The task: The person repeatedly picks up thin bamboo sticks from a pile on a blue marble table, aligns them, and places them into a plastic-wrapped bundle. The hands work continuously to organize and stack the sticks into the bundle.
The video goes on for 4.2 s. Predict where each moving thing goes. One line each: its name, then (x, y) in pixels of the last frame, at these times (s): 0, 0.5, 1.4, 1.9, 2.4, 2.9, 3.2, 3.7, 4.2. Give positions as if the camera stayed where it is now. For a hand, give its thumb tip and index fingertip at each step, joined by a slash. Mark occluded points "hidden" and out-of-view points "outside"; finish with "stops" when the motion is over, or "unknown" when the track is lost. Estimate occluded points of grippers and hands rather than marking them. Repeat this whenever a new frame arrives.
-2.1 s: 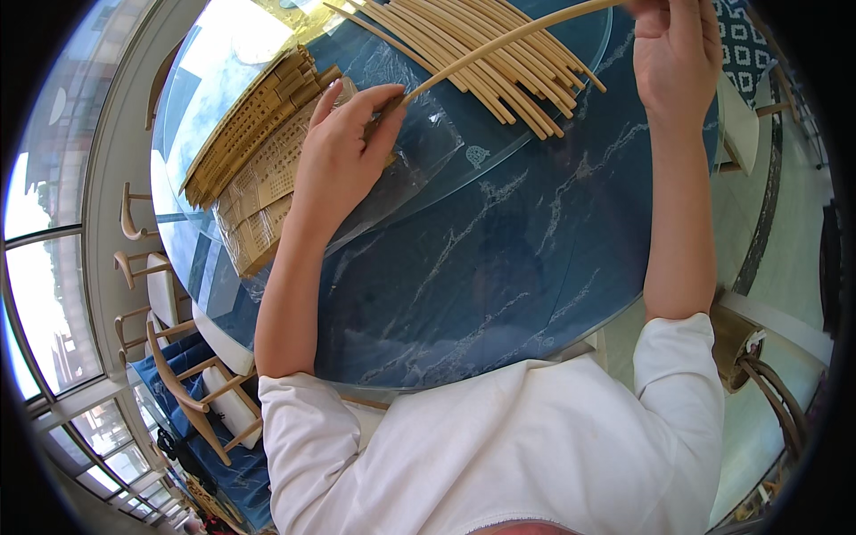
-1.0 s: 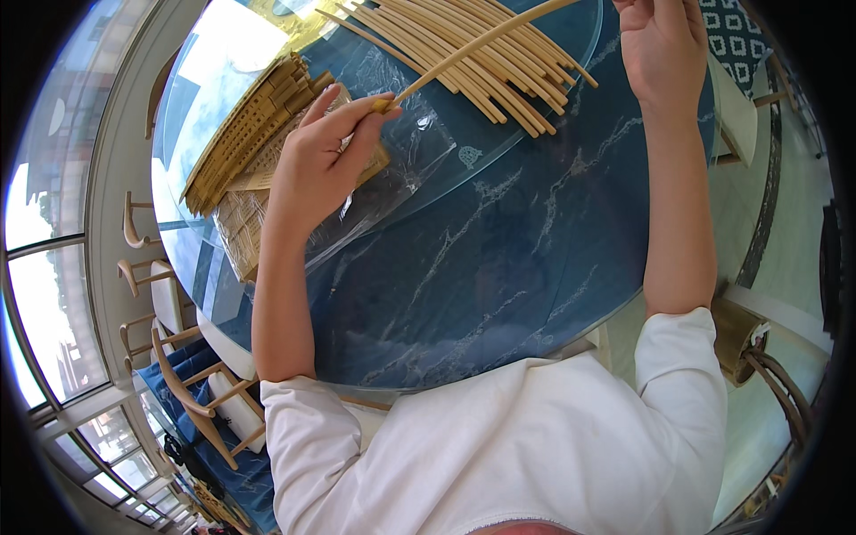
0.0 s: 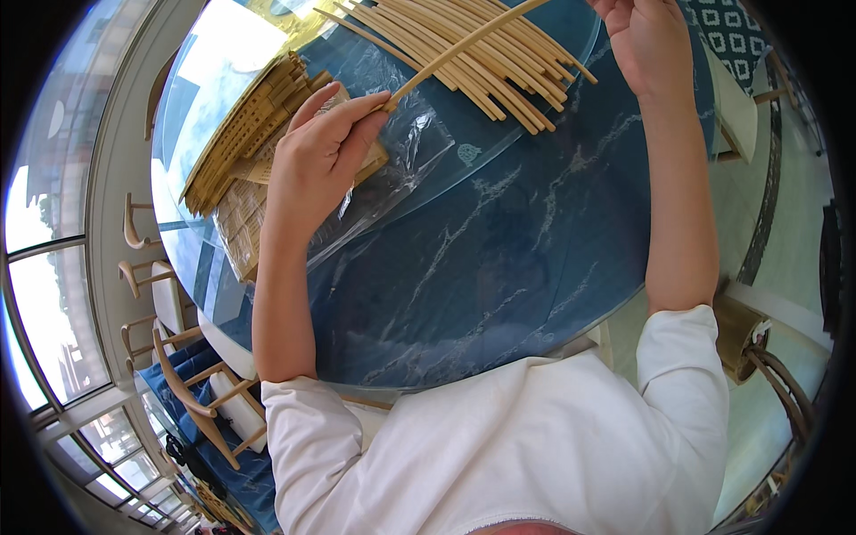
bamboo chopstick: (475, 39) (472, 40) (477, 33) (475, 45) (440, 74) (443, 95) (433, 94) (420, 108) hidden
brown paper chopstick sleeve: (261, 171) (250, 169) (253, 163) (259, 166) (275, 211) (284, 174) (287, 179) (292, 180) (297, 178)
left hand: (380, 117)/(386, 94) (371, 127)/(382, 103) (366, 117)/(374, 117) (384, 123)/(394, 120) (389, 123)/(381, 110) (388, 129)/(381, 122) (390, 130)/(383, 125) (402, 136)/(395, 130) (411, 140)/(403, 131)
right hand: outside outside outside outside (484, 33)/(506, 45) (511, 76)/(516, 70) (501, 69)/(502, 65) (453, 105)/(439, 94) (432, 124)/(422, 110)

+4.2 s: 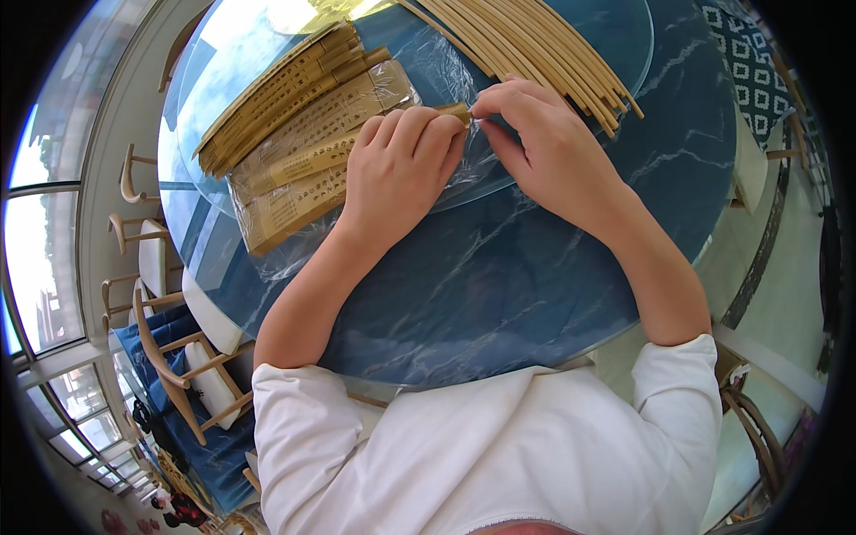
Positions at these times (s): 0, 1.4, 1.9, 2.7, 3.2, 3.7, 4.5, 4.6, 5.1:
bamboo chopstick: hidden hidden (586, 27) (565, 47) (543, 45) (510, 58) (501, 107) stops
brown paper chopstick sleeve: (334, 151) (339, 128) (333, 128) (305, 170) (299, 178) (300, 179) (327, 166) stops
left hand: (458, 136)/(456, 126) (456, 124)/(455, 113) (445, 115)/(439, 98) (412, 93)/(410, 83) (407, 90)/(403, 83) (412, 93)/(407, 85) (446, 132)/(447, 119) stops
right hand: (488, 125)/(483, 109) (549, 95)/(561, 85) (721, 27)/(693, 21) (723, 38)/(697, 33) (676, 17)/(654, 34) (596, 26)/(593, 62) (556, 102)/(563, 94) (558, 107)/(560, 96) (544, 110)/(549, 88)

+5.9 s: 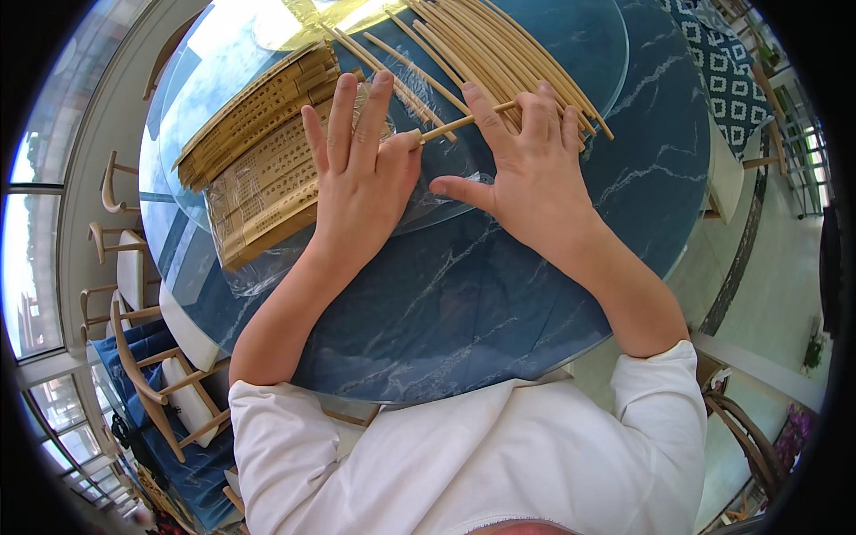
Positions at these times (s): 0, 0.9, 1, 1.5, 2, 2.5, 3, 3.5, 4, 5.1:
bamboo chopstick: (459, 123) (445, 132) (443, 134) (443, 133) (435, 143) hidden hidden hidden hidden hidden
brown paper chopstick sleeve: (305, 195) (308, 196) (307, 196) (309, 196) (311, 190) (311, 198) (293, 207) (393, 152) (353, 175) (274, 85)
left hand: (407, 148)/(406, 146) (411, 154)/(398, 153) (412, 154)/(398, 152) (413, 154)/(401, 148) (416, 154)/(410, 140) (421, 157)/(412, 145) (426, 186)/(389, 110) (417, 206)/(372, 139) (352, 192)/(334, 161) (262, 106)/(255, 91)
right hand: (439, 186)/(468, 88) (406, 230)/(407, 132) (403, 234)/(405, 132) (397, 239)/(404, 123) (389, 249)/(401, 133) (393, 235)/(416, 124) (412, 227)/(431, 119) (420, 225)/(435, 122) (420, 220)/(437, 126) unknown

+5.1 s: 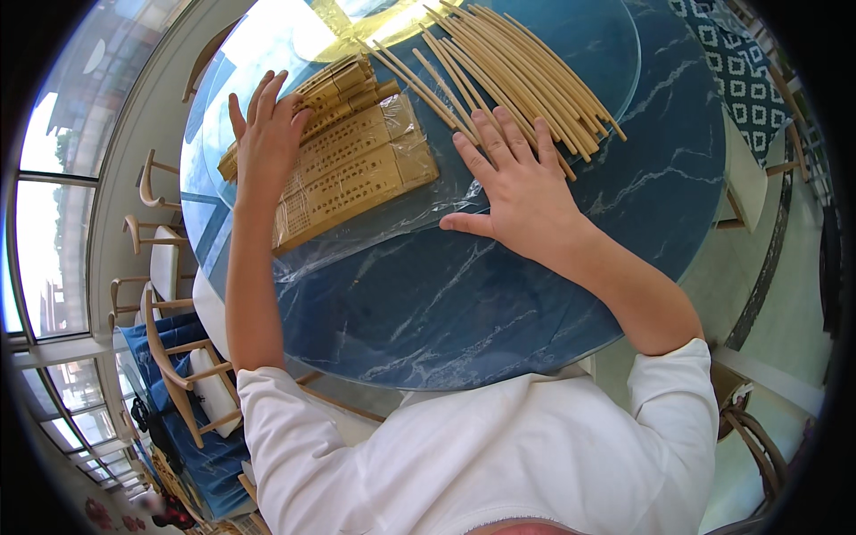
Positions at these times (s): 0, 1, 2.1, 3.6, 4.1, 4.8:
clear plastic pack of paper sleeves: (350, 167) (350, 167) (350, 167) (323, 185) stops
left hand: (304, 112)/(297, 99) (312, 122)/(301, 97) (424, 181)/(406, 138) (401, 179)/(404, 136) (401, 180)/(404, 135) unknown

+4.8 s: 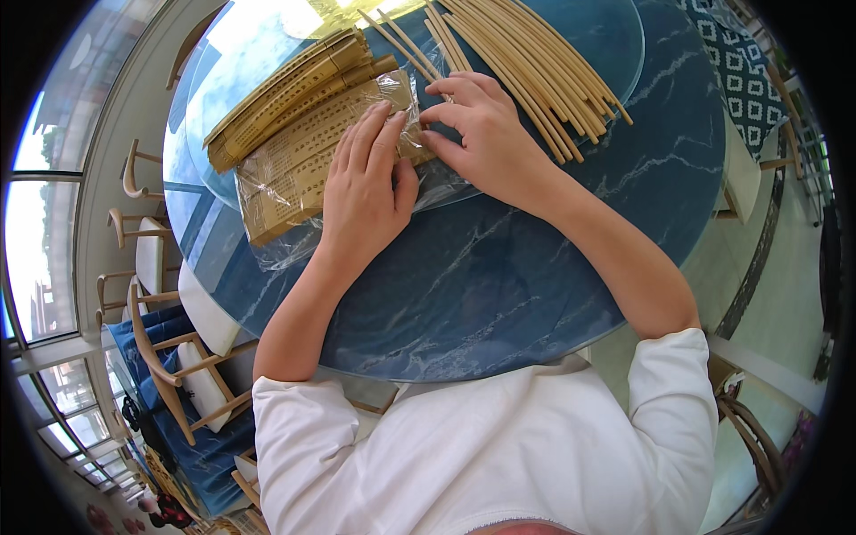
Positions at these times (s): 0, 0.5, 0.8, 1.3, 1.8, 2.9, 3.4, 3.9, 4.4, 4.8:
brown paper chopstick sleeve: hidden hidden hidden hidden (417, 143) (530, 43) (434, 101) (460, 126) (428, 78) (407, 74)
clear plastic pack of paper sleeves: (317, 159) (317, 160) (317, 160) (318, 159) (320, 158) (370, 161) stops
right hand: (429, 135)/(428, 119) (429, 137)/(424, 122) (422, 145)/(419, 121) (419, 155)/(417, 121) (422, 148)/(420, 128) (623, 14)/(603, 9) (531, 49)/(527, 59) (515, 86)/(516, 85) (523, 120)/(542, 120) (589, 59)/(591, 64)

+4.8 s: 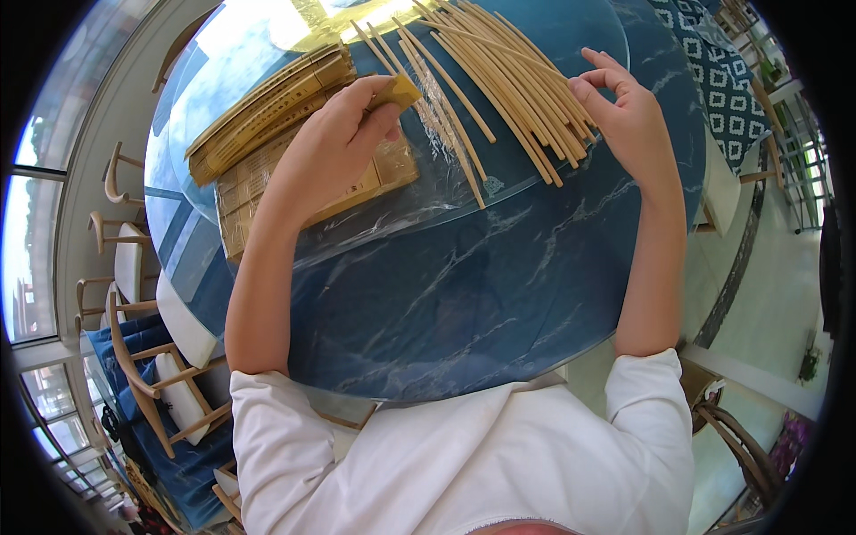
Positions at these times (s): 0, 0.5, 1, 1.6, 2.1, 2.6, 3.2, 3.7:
bamboo chopstick: (502, 47) (502, 79) (507, 80) (504, 88) (499, 89) (502, 96) (503, 115) (509, 113)
brown paper chopstick sleeve: (392, 94) (371, 98) (372, 99) (375, 105) (372, 104) (377, 107) (392, 119) (284, 154)
left hand: (392, 112)/(389, 91) (389, 120)/(366, 117) (387, 120)/(367, 117) (391, 126)/(365, 121) (388, 123)/(368, 117) (389, 121)/(377, 116) (399, 136)/(397, 123) (399, 129)/(402, 132)
right hand: (573, 82)/(575, 86) (620, 89)/(607, 93) (622, 93)/(612, 98) (613, 95)/(603, 98) (612, 94)/(601, 99) (609, 102)/(600, 105) (607, 112)/(599, 114) (613, 105)/(608, 114)

